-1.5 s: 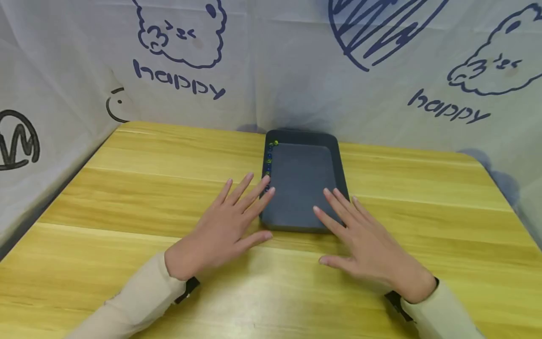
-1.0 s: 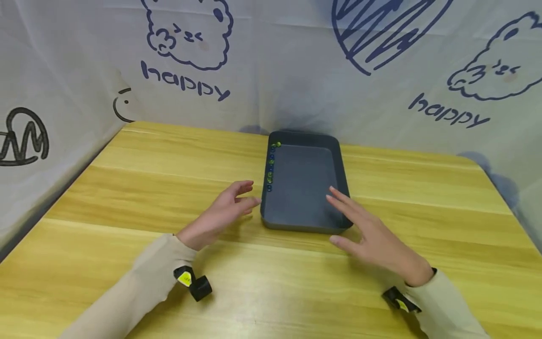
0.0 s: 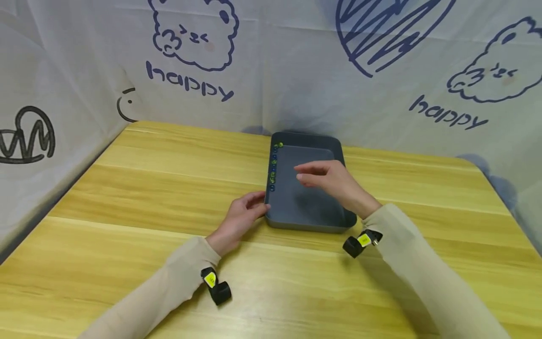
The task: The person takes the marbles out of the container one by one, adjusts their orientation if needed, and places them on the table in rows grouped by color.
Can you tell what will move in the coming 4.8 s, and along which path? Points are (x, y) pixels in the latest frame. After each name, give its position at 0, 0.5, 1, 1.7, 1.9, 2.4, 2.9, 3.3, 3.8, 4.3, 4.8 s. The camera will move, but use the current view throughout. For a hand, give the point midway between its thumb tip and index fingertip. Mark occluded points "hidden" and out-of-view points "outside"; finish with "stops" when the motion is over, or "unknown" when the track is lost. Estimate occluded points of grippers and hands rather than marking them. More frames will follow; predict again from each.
blue glass marble: (272, 188) (272, 188) (272, 188) (272, 188) (272, 188) (274, 189) (275, 189) (275, 186) (275, 180) (282, 167) (286, 158)
right hand: (294, 173) (281, 169) (274, 168) (270, 182) (271, 184) (272, 187) (271, 188) (272, 185) (273, 179) (280, 167) (285, 157)

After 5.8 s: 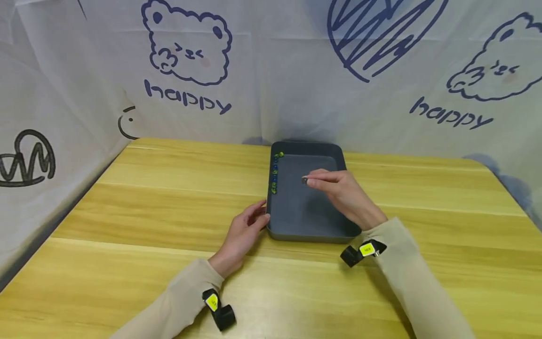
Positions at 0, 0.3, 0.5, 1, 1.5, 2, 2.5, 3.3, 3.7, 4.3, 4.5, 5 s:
blue glass marble: (305, 180) (299, 189) (292, 199) (294, 214) (286, 239) (284, 252) (281, 261) (274, 275) (273, 273) stops
right hand: (304, 180) (294, 189) (290, 196) (290, 212) (283, 234) (280, 245) (277, 255) (269, 271) (269, 266) stops

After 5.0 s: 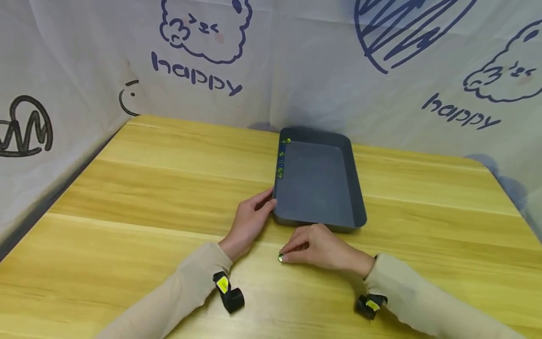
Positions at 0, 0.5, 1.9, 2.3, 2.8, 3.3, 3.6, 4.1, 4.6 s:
right hand: (278, 253) (280, 254) (305, 215) (315, 201) (319, 185) (312, 143) (302, 130) (289, 150) (281, 163)

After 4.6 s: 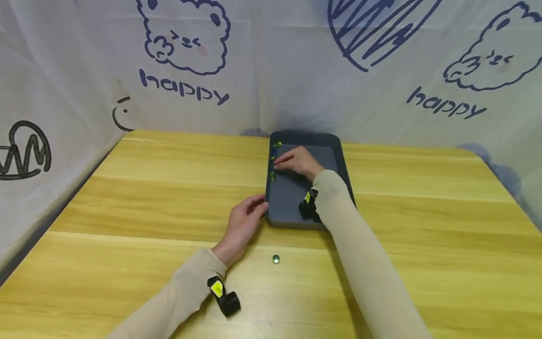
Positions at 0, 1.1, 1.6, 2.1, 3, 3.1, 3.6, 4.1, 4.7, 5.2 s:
blue glass marble: (274, 169) (274, 166) (277, 149) (282, 148) (291, 178) (289, 182) (289, 209) (288, 236) (290, 245) (290, 255)
right hand: (272, 166) (272, 165) (276, 148) (279, 149) (287, 179) (286, 182) (286, 208) (286, 232) (287, 241) (286, 250)

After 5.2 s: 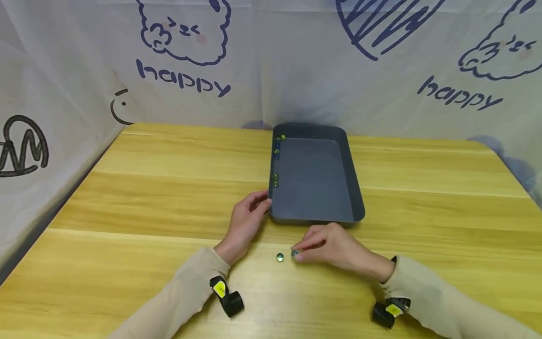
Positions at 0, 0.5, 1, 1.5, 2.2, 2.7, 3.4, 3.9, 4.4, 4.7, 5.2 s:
right hand: (291, 249) (293, 253) (293, 255) (293, 255) (292, 254) (294, 248) (309, 233) (307, 205) (311, 191) (309, 169) (300, 143)

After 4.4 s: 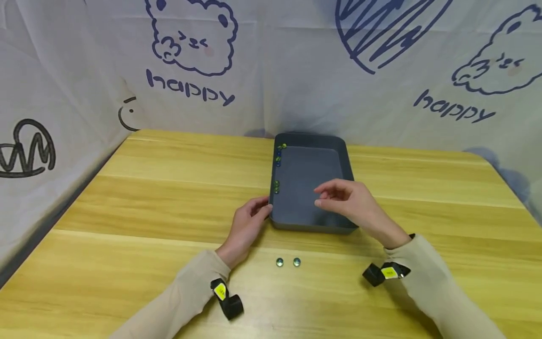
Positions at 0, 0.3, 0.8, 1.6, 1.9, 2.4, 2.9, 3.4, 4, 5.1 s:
right hand: (311, 196) (310, 174) (301, 150) (286, 156) (284, 159) (278, 162) (277, 163) (276, 165) (276, 164) (278, 160)

